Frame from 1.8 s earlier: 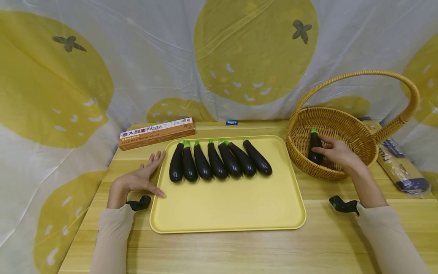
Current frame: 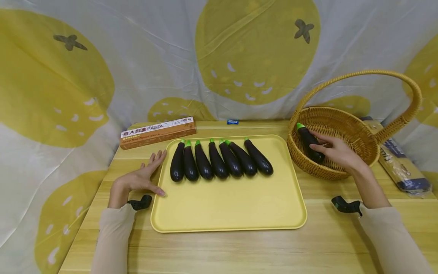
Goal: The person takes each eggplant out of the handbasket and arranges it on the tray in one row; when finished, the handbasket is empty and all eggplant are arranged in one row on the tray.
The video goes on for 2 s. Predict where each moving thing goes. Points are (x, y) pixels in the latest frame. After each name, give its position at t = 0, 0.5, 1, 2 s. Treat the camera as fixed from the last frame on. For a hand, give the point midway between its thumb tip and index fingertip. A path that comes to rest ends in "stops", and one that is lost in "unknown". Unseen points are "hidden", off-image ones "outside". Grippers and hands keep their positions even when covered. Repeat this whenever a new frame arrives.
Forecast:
dark purple eggplant with green stem: (311, 144) (323, 144) (320, 151) (271, 154)
right hand: (306, 137) (320, 138) (319, 147) (265, 152)

